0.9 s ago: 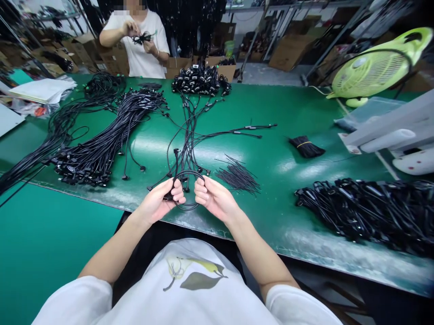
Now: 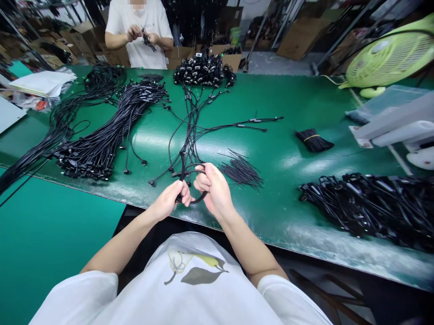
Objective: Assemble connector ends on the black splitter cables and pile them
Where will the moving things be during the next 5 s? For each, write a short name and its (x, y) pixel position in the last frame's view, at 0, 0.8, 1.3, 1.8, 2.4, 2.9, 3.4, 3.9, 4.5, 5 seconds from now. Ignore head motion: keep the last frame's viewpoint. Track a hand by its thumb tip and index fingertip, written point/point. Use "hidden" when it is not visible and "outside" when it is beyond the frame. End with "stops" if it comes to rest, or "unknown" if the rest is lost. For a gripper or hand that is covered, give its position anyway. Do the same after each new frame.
black splitter cable: (193, 194) (197, 196) (205, 201) (217, 212) (223, 183) (210, 183) (199, 205) (197, 207) (209, 204) (202, 169)
black twist tie: hidden hidden hidden hidden (227, 189) (205, 187) (202, 199) hidden hidden (200, 175)
left hand: (183, 178)/(182, 193) (206, 198)/(203, 204) (210, 203)/(203, 210) (214, 211)/(208, 218) (220, 189)/(221, 194) (205, 191)/(205, 196) (203, 198)/(198, 210) (200, 206)/(198, 214) (205, 206)/(198, 212) (200, 175)/(204, 174)
right hand: (205, 164)/(194, 169) (201, 164)/(197, 175) (207, 206)/(208, 205) (232, 200)/(230, 201) (233, 185)/(230, 187) (209, 197)/(203, 197) (207, 210)/(203, 208) (201, 210)/(202, 209) (207, 209)/(207, 211) (203, 176)/(201, 182)

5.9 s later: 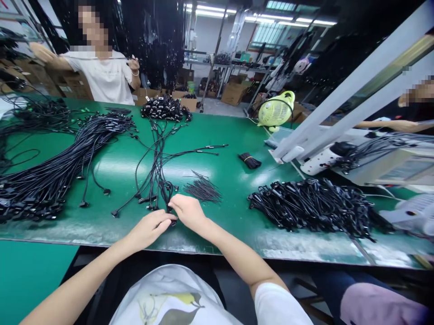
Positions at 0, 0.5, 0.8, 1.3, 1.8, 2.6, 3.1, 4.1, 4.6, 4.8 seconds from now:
black splitter cable: (170, 202) (167, 214) (178, 211) (182, 201) (183, 210) (292, 177) hidden hidden hidden hidden
black splitter cable: (171, 155) (171, 155) (171, 155) (171, 155) (171, 155) (171, 155) (161, 151) (91, 100) (167, 185) (131, 170)
right hand: (169, 206)/(171, 211) (169, 214)/(170, 221) (171, 215)/(174, 225) (177, 217)/(187, 197) (195, 228)/(189, 212) (271, 175)/(263, 168) (155, 147)/(155, 147) (170, 112)/(170, 113) (168, 179)/(170, 180) (181, 181)/(176, 182)

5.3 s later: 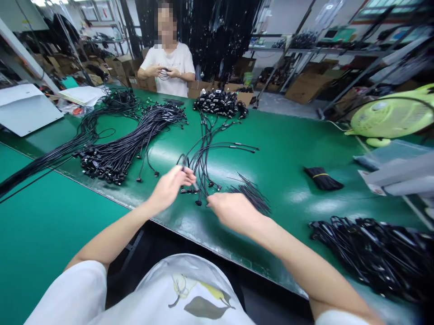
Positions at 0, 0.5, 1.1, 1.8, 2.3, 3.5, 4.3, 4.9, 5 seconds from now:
black splitter cable: (186, 172) (201, 174) (200, 192) (202, 214) (203, 216) (199, 232) (207, 240) (215, 219) (212, 208)
left hand: (184, 172)/(189, 177) (192, 178)/(195, 188) (201, 196)/(198, 206) (213, 228)/(209, 237) (210, 235)/(210, 236) (212, 224)/(207, 236) (210, 239)/(203, 247) (215, 222)/(207, 233) (213, 212)/(206, 222)
right hand: (213, 201)/(213, 204) (215, 178)/(208, 189) (214, 188)/(209, 199) (205, 200)/(208, 193) (212, 214)/(199, 196) (212, 228)/(217, 238) (213, 242)/(211, 232) (248, 201)/(244, 200) (262, 192)/(262, 193)

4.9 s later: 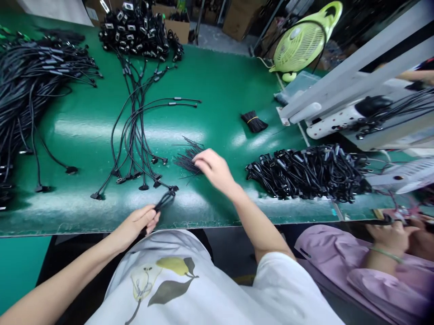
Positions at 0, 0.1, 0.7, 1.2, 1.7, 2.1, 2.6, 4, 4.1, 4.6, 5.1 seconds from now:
black splitter cable: (163, 200) (157, 191) (162, 183) (154, 187) (145, 229) (148, 234) (149, 191) (165, 189) (167, 182) (209, 175) (355, 166)
black twist tie: hidden (206, 152) (163, 189) (148, 194) hidden hidden hidden (166, 197) (173, 198) hidden hidden
left hand: (160, 210)/(155, 223) (154, 201)/(150, 213) (156, 191)/(164, 181) (151, 196)/(156, 196) (160, 226)/(154, 226) (158, 232)/(153, 233) (142, 192)/(150, 190) (164, 194)/(171, 190) (168, 191)/(171, 188) (170, 185)/(171, 171) (141, 185)/(145, 164)
right hand: (192, 170)/(189, 169) (206, 152)/(207, 153) (164, 186)/(167, 183) (151, 206)/(148, 203) (162, 226)/(153, 218) (162, 222)/(165, 220) (148, 187)/(156, 198) (167, 200)/(173, 210) (175, 206)/(172, 201) (218, 187)/(216, 173) (337, 168)/(343, 160)

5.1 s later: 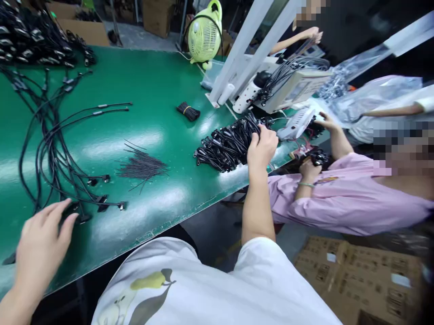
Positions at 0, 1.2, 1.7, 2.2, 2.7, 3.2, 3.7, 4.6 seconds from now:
black splitter cable: (45, 143) outside (56, 208) outside (57, 226) (39, 202) (82, 227) (94, 233)
right hand: (248, 136)/(251, 129) outside outside (69, 190)/(71, 188) outside outside/(8, 248) outside outside

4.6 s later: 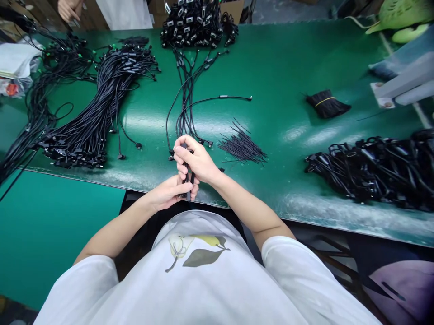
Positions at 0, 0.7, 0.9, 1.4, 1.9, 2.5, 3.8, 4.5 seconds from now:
black splitter cable: (189, 177) (194, 183) (195, 187) (207, 192) (209, 189) (216, 194) (198, 159) (200, 185)
left hand: (196, 184)/(197, 185) (199, 190)/(199, 191) (197, 182)/(202, 190) (210, 189)/(212, 198) (209, 190)/(203, 196) (217, 196)/(209, 203) (196, 166)/(201, 160) (203, 189)/(204, 189)
right hand: (173, 148)/(177, 150) (180, 147)/(184, 154) (183, 146)/(185, 155) (206, 148)/(203, 161) (219, 187)/(209, 183) (218, 198)/(220, 197) (202, 172)/(199, 172) (205, 185)/(212, 186)

